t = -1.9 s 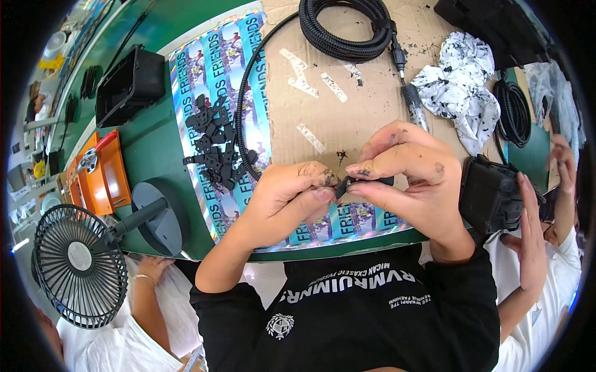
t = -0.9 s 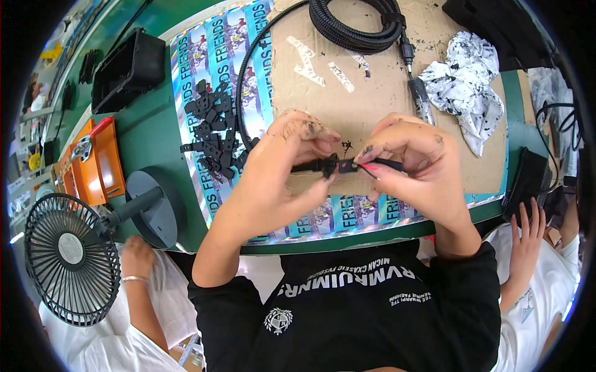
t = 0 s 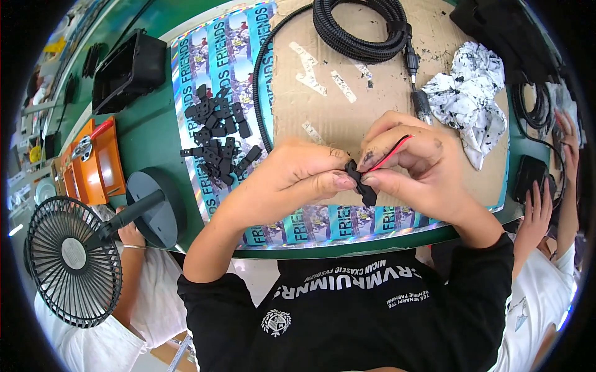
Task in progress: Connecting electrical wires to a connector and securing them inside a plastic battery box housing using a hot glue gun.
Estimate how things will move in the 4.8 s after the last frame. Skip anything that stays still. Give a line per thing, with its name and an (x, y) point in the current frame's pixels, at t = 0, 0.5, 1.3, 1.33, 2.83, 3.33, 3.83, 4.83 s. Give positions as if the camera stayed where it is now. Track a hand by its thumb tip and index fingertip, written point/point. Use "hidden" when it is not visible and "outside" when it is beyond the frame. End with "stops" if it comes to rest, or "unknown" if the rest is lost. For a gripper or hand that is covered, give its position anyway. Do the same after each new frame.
small black rubber connector: (362, 184) (358, 192) (350, 179) (350, 179) (322, 153) (325, 160) (327, 161) (335, 169)
glue syringe: (422, 106) (422, 106) (422, 106) (422, 106) (398, 182) (394, 189) (397, 188) (409, 196)
left hand: (352, 186)/(338, 188) (345, 180)/(337, 193) (350, 199)/(339, 166) (349, 199)/(339, 166) (328, 179)/(315, 167) (329, 187)/(317, 166) (331, 189)/(318, 170) (335, 194)/(339, 189)
right hand: (368, 178)/(369, 165) (361, 185)/(360, 169) (355, 178)/(364, 168) (355, 179)/(364, 167) (487, 256)/(433, 223) (499, 241)/(429, 232) (503, 239)/(430, 234) (517, 245)/(443, 241)

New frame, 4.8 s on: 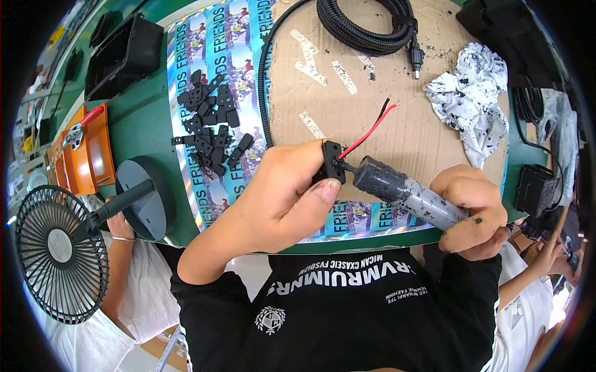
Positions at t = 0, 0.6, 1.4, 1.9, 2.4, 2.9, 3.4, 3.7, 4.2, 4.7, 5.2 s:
coiled black corrugated cable: (365, 24) (358, 26) (353, 34) (358, 7) outside outside outside outside outside outside outside
small black rubber connector: (333, 162) (336, 208) (350, 253) (390, 172) (483, 97) (532, 51) (425, 52) (396, 50) (386, 48) (384, 39) (353, 81)
glue syringe: (410, 193) (417, 212) (426, 226) (462, 102) (466, 110) (473, 127) stops
black plastic battery box: (123, 58) (123, 58) (123, 58) (123, 58) (123, 58) (125, 34) (303, 68) (309, 74) (310, 75) (317, 75) (364, 92)
left hand: (333, 188)/(336, 183) (319, 231)/(332, 219) (318, 280)/(310, 256) (356, 194)/(393, 155) (376, 84)/(333, 4) (154, 7)/(134, 14) (208, 86)/(239, 37) (230, 94)/(257, 39) (233, 100)/(249, 44) (234, 107)/(249, 47) (279, 138)/(270, 28)
right hand: (519, 249)/(442, 241) (528, 221)/(458, 246) (512, 170)/(473, 236) (464, 134)/(473, 91) (477, 124)/(447, 90) (524, 78)/(535, 73) (443, 82)/(455, 61) (419, 80)/(429, 58) (408, 79)/(424, 57) (409, 70)/(420, 50) (384, 109)/(387, 86)

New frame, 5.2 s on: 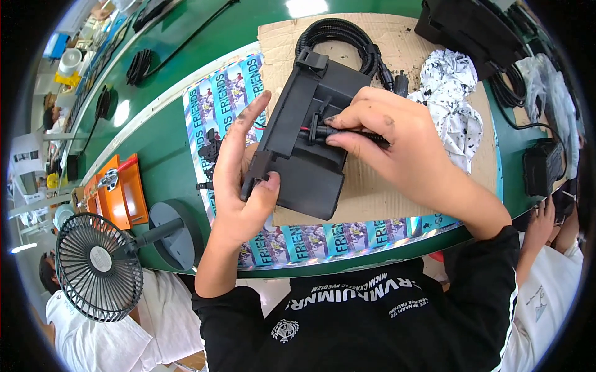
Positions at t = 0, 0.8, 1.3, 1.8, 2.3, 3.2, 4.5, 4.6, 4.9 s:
coiled black corrugated cable: (337, 45) (340, 56) (330, 49) hidden (550, 94) (535, 121) stops
small black rubber connector: (315, 126) (263, 154) (228, 148) (218, 190) hidden hidden hidden hidden hidden
black plastic battery box: (309, 135) (274, 144) (252, 150) (269, 207) (492, 186) (498, 182) stops
coiled black corrugated cable: (139, 67) (139, 67) (139, 67) (139, 67) (139, 67) (125, 70) (333, 239) (335, 231) (309, 223)
left hand: (269, 176)/(249, 101) (259, 170)/(239, 120) (226, 160)/(206, 115) (221, 207)/(210, 139) (487, 156)/(486, 154) (297, 129)/(290, 122) (170, 50)/(177, 45) (160, 56)/(169, 49) (133, 79)/(144, 60)
right hand: (344, 140)/(340, 123) (286, 162)/(282, 152) (333, 87)/(328, 63) unknown

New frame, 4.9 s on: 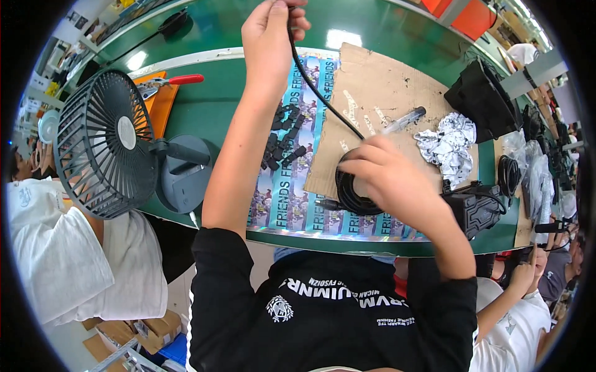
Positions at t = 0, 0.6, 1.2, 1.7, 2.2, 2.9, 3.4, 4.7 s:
coiled black corrugated cable: (365, 181) (385, 171) (419, 169) (424, 169) (425, 167) (417, 156) (428, 137) (413, 137)
small black rubber connector: hidden (416, 119) (432, 104) (436, 111) (445, 117) (441, 122) (413, 125) (412, 133)
left hand: (281, 11)/(297, 7) (386, 66)/(393, 83) (408, 122)/(398, 132) (411, 123)/(414, 129) (409, 123)/(413, 132) (395, 146)/(404, 139) (391, 131)/(404, 109) (405, 127)/(396, 146)
right hand: (368, 181)/(348, 167) (410, 130)/(411, 117) (445, 105)/(444, 99) (441, 118)/(447, 109) (446, 124)/(453, 113) (445, 130)/(440, 115) (423, 133)/(422, 120) (412, 135)/(416, 123)

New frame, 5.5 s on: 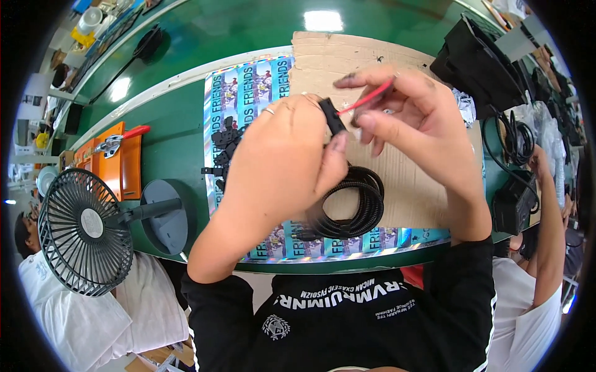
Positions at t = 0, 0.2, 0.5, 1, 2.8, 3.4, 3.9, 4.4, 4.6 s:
glue syringe: hidden (390, 109) (386, 110) (426, 64) (408, 162) (413, 170) (411, 180) (422, 192) (427, 188)
small black rubber connector: (332, 117) (314, 99) (327, 123) (307, 102) (332, 124) (331, 136) (328, 163) (341, 204) (350, 205)
left hand: (337, 143)/(314, 117) (321, 125)/(304, 108) (338, 138)/(309, 124) (320, 124)/(298, 114) (329, 160)/(320, 139) (325, 172)/(328, 152) (314, 194)/(315, 180) (308, 250)/(323, 209) (317, 244)/(317, 211)
right hand: (367, 119)/(358, 96) (367, 142)/(378, 116) (366, 139)/(375, 123) (509, 116)/(455, 109) (527, 234)/(442, 229) (528, 233)/(445, 234) (530, 225)/(449, 242) (523, 173)/(474, 225) (516, 155)/(473, 209)

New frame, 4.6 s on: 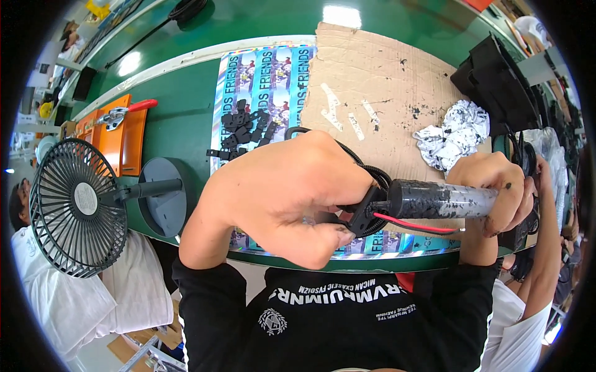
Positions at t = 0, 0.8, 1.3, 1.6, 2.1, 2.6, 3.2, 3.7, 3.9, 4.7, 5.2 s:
glue syringe: (441, 201) (423, 157) (413, 138) stops
coiled black corrugated cable: (359, 202) (383, 222) (399, 232) (383, 222) (357, 208) (350, 205) (350, 203) (343, 198) (345, 197) (524, 246) (508, 171)
small black rubber connector: (367, 210) (471, 128) (556, 128) (538, 113) (390, 51) (368, 45) (354, 65) hidden hidden hidden hidden
black plastic battery box: (498, 82) (498, 82) (502, 83) (476, 53) (339, 71) (336, 72) (350, 76) (355, 76) (350, 73) (327, 105) (467, 213)
left hand: (328, 248)/(330, 213) (451, 140)/(445, 39) (493, 83)/(512, 63) (468, 49)/(456, 29) (308, 61)/(316, 69) (311, 63)/(318, 71) (335, 78)/(309, 39) (354, 75)/(340, 50) (353, 65)/(340, 43) (317, 100)/(332, 85) (482, 211)/(475, 212)
right hand: (528, 180)/(480, 225) (457, 169)/(460, 120) (559, 138)/(548, 116) (532, 124)/(533, 121) (400, 66)/(407, 60) (377, 56)/(383, 51) (366, 73)/(370, 67) (357, 71)/(364, 69) (365, 71)/(369, 66) (532, 246)/(555, 231) (520, 157)/(510, 140)

